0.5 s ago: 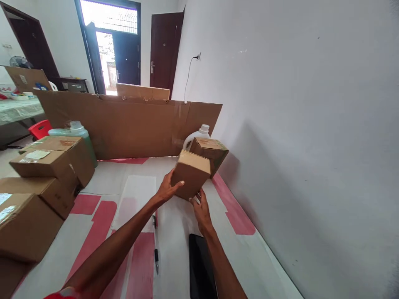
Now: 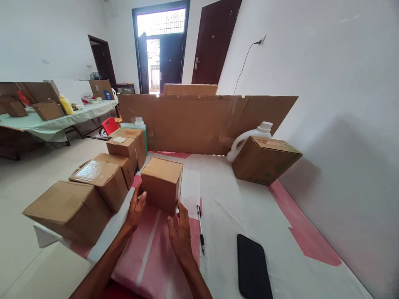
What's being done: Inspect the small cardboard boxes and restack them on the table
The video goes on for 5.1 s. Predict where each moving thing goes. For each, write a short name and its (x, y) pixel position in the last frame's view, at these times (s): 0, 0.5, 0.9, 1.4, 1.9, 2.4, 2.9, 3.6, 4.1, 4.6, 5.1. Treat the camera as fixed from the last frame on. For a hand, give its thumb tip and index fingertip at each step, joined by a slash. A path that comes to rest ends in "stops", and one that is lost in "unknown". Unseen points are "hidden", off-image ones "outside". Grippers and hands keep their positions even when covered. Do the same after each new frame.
small cardboard box with black corner mark: (162, 184) (172, 195) (167, 186) (160, 187) (160, 180) (151, 171) (164, 246) (156, 289) (156, 289) (156, 296) (155, 292)
left hand: (145, 191)/(144, 181) (173, 240)/(174, 213) (169, 215)/(162, 187) (154, 204)/(150, 180) (141, 194)/(140, 172) (145, 177)/(137, 163) (144, 224)/(145, 204) (176, 236)/(172, 229) (169, 240)/(170, 234) (173, 244)/(176, 224) (173, 251)/(183, 243)
right hand: (170, 218)/(176, 201) (188, 200)/(179, 201) (190, 199)/(184, 196) (186, 197)/(182, 190) (194, 184)/(185, 176) (158, 179)/(163, 172) (176, 215)/(185, 218) (173, 259)/(184, 236) (177, 244)/(178, 231) (185, 246)/(183, 229) (188, 245)/(183, 228)

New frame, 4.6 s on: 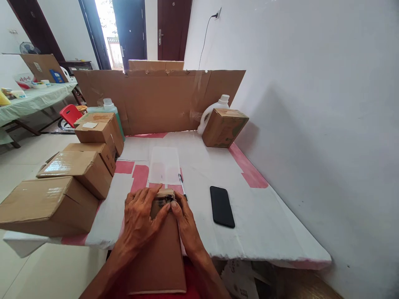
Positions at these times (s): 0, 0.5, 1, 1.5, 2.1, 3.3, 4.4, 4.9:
small cardboard box with black corner mark: (158, 243) (156, 240) (154, 242) (153, 239) (151, 241) (154, 243) (143, 252) (143, 253)
clear pen with black cap: (181, 182) (181, 182) (181, 185) (212, 204) (200, 203) (186, 202) stops
black smartphone: (221, 206) (221, 206) (221, 206) (221, 206) (221, 206) (219, 201) (172, 227) (172, 227)
left hand: (165, 203)/(164, 188) (165, 209)/(173, 200) (166, 209)/(172, 202) (169, 212)/(165, 188) (169, 213)/(166, 193) (165, 209)/(165, 189) (153, 218)/(157, 195) (153, 218)/(158, 194)
right hand: (174, 202)/(170, 192) (176, 200)/(170, 191) (181, 196)/(187, 201) (187, 198)/(186, 198) (175, 202)/(175, 204) (211, 203)/(224, 204) (183, 213)/(160, 215) (183, 214)/(162, 215)

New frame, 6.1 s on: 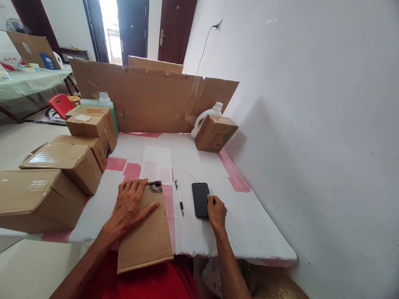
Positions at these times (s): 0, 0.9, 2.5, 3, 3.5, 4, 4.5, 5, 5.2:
small cardboard box with black corner mark: (145, 228) (152, 210) (114, 148) stops
cardboard box with green print: (215, 134) (215, 134) (215, 134) (216, 134) (154, 143) (156, 167) (161, 180) (143, 173) (144, 173)
left hand: (156, 201)/(149, 182) (112, 232)/(128, 223) (194, 152)/(188, 140) (218, 124)/(213, 123) (158, 154)/(145, 144) (148, 200)/(134, 177) (147, 207)/(142, 188) (124, 180)/(113, 165) (123, 180)/(114, 164)
right hand: (209, 196)/(206, 201) (176, 217)/(174, 202) (240, 132)/(235, 134) unknown

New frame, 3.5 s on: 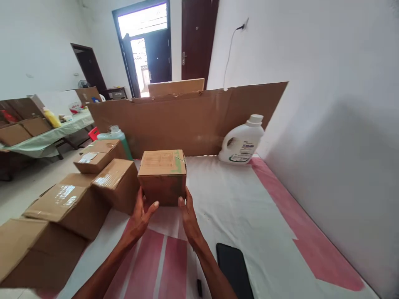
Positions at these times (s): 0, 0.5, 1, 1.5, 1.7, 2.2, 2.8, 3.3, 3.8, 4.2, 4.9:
cardboard box with green print: (163, 176) (162, 210) (168, 230) (144, 217) (145, 218) (157, 219) outside outside outside outside outside
clear pen with black cap: (199, 284) (199, 284) (199, 284) (199, 284) (199, 284) (199, 284) (199, 284) (199, 284) (199, 284) outside hidden
left hand: (157, 200)/(146, 182) (129, 282)/(115, 240) (134, 287)/(116, 268) (105, 242)/(102, 213) (99, 245)/(100, 215) (102, 251)/(114, 214) outside/(79, 251) outside outside/(70, 282) outside/(82, 279) outside

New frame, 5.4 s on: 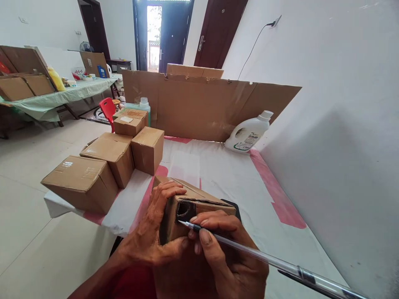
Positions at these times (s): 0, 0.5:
clear pen with black cap: (262, 256) (255, 179)
left hand: (187, 238)/(186, 193) (175, 232)/(175, 191)
right hand: (204, 227)/(200, 232) (234, 190)/(236, 195)

